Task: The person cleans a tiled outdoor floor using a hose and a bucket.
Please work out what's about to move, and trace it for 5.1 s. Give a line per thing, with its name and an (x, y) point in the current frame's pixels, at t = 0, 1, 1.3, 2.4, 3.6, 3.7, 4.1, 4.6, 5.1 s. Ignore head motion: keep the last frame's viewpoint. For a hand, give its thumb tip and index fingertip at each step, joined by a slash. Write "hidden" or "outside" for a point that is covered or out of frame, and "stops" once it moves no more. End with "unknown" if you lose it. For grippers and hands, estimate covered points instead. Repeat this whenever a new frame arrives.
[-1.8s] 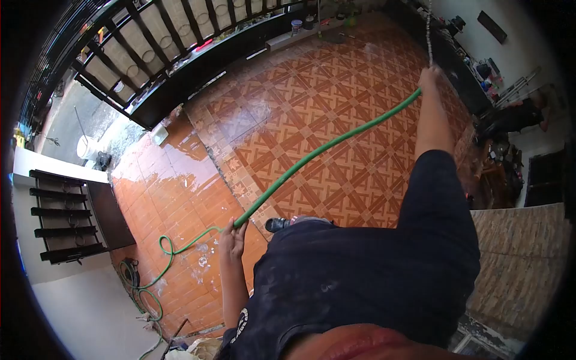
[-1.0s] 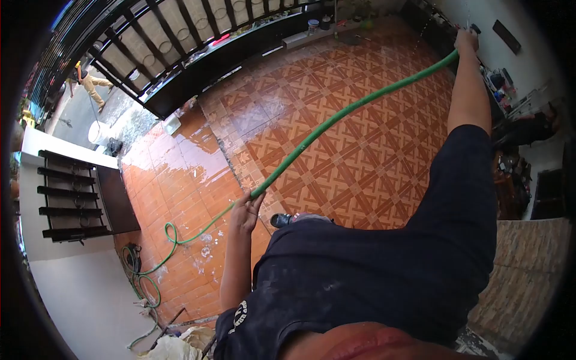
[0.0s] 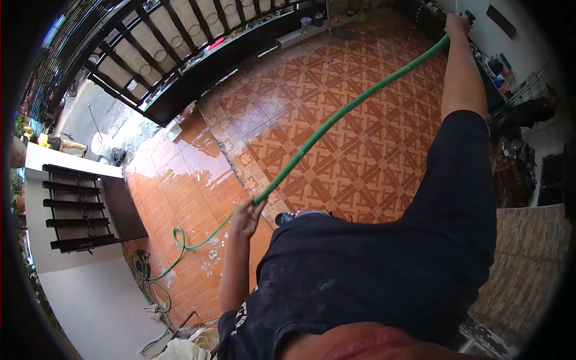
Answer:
green garden hose: (333, 120) (365, 145) (342, 151) (325, 156) (277, 206) (274, 207) (271, 215) (266, 250) (265, 255)
left hand: (249, 198)/(257, 198) (271, 205)/(275, 207) (241, 206)/(245, 206) (232, 218)/(236, 216) (223, 292)/(227, 290) (225, 294)/(229, 291) (226, 293)/(230, 291) (228, 308)/(230, 305) (229, 308)/(232, 305)
right hand: (447, 15)/(455, 14) (484, 59)/(487, 65) (456, 91)/(462, 91) (434, 101)/(439, 97) (333, 79)/(333, 75) (333, 78)/(333, 73) (335, 82)/(337, 77) (264, 136)/(263, 122) (300, 141)/(299, 129)

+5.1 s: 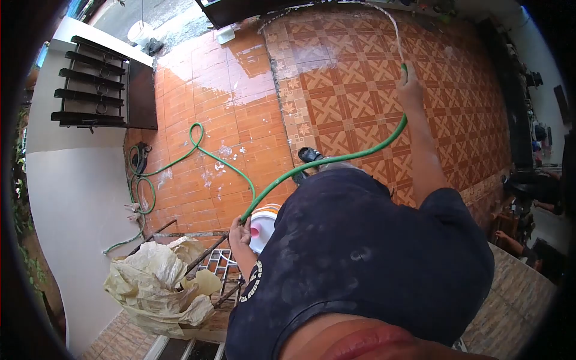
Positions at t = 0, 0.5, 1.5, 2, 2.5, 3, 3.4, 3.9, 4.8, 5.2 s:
green garden hose: (320, 162) (313, 173) (316, 179) (349, 181) (404, 175) (384, 177) (414, 169) (433, 173) (433, 170) (385, 181)
left hand: (236, 218)/(241, 215) (237, 212)/(241, 213) (241, 210)/(244, 211) (256, 202)/(259, 204) (292, 184)/(294, 187) (289, 182)/(292, 185) (300, 178)/(304, 178) (318, 163)/(318, 166) (312, 173)/(314, 176) (284, 184)/(287, 187)
right hand: (404, 70)/(406, 62) (379, 86)/(380, 73) (391, 126)/(390, 111) (424, 130)/(426, 119) (490, 150)/(497, 145) (441, 142)/(441, 125) (487, 138)/(491, 131) (510, 173)/(511, 171) (506, 163)/(508, 161) (453, 161)/(457, 156)

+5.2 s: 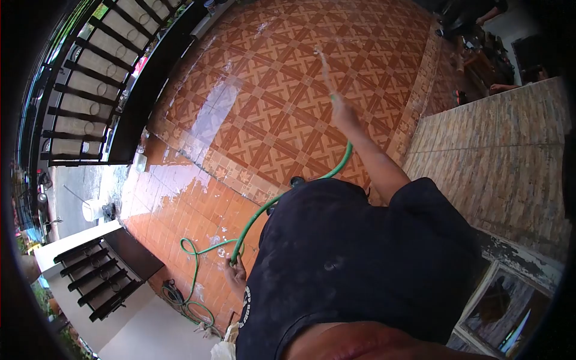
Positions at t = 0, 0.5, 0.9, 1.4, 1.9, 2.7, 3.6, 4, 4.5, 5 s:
green garden hose: (284, 193) (283, 194) (303, 174) (305, 184) (318, 182) (322, 184) (308, 192) (290, 194) (264, 209) (269, 215)
left hand: (227, 258)/(232, 257) (230, 258)/(236, 258) (229, 248)/(232, 247) (221, 245)/(225, 245) (227, 237)/(231, 237) (233, 237)/(235, 238) (215, 248)/(220, 249) (207, 263)/(212, 265) (209, 295)/(214, 292) (215, 286)/(217, 282)
right hand: (333, 103)/(334, 92) (294, 112)/(287, 97) (378, 90)/(380, 84) (394, 157)/(397, 155) (415, 143)/(416, 141) (424, 143)/(428, 142) (399, 181)/(400, 182) (368, 162)/(368, 161) (331, 146)/(330, 146) (350, 152)/(349, 149)

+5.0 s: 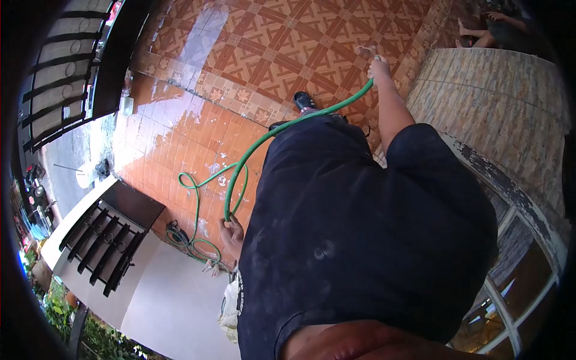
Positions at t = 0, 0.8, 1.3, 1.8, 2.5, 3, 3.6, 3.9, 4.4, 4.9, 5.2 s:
green garden hose: (284, 127) (286, 119) (289, 115) (303, 77) (287, 43) (288, 31) (260, 17) (250, 10) (256, 50) (249, 148) (238, 161)
left hand: (225, 220)/(226, 215) (230, 210)/(225, 201) (222, 206)/(224, 202) (236, 176)/(240, 176) (232, 157)/(236, 158) (226, 147)/(230, 148) (227, 142)/(232, 143) (222, 137)/(227, 137) (226, 161)/(230, 160) (253, 205)/(257, 202) (256, 212)/(260, 208)
right hand: (373, 62)/(373, 58) (399, 61)/(404, 58) (378, 25)/(376, 22) outside unknown

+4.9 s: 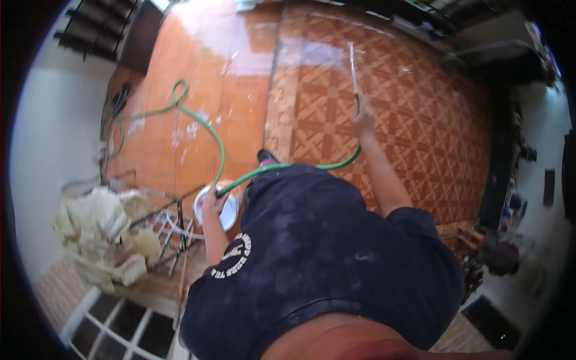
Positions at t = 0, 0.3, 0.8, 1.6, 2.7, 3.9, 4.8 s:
green garden hose: (284, 166) (264, 159) (243, 155) (251, 170) (214, 163) (230, 161) (207, 144)
left hand: (213, 185)/(217, 187) (208, 191)/(213, 192) (197, 193)/(202, 194) (205, 192)/(206, 194) (181, 183)/(176, 181) (240, 144)/(242, 143) (208, 113)/(210, 113)
right hand: (356, 104)/(358, 93) (308, 87)/(306, 78) (268, 101)/(263, 102) (244, 125)/(239, 128) (212, 132)/(211, 131) (233, 96)/(227, 96) (224, 121)/(219, 121)

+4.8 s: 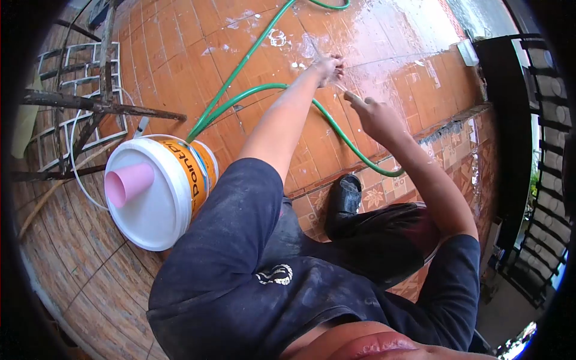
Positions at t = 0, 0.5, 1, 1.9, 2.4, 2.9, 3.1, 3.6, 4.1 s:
green garden hose: (275, 86) (313, 96) (321, 98) (303, 104) (278, 121) (248, 82) (327, 87) (359, 104) (356, 95)
left hand: (344, 54)/(343, 60) (290, 92)/(273, 90) (288, 92)/(278, 99) (226, 82)/(219, 83) outside unknown
right hand: (361, 107)/(351, 93) (373, 84)/(366, 73) (394, 86)/(387, 72) (402, 100)/(399, 86) (378, 68)/(372, 54) (356, 68)/(348, 51) (355, 70)/(343, 52) (372, 81)/(364, 72) (366, 85)/(359, 74)

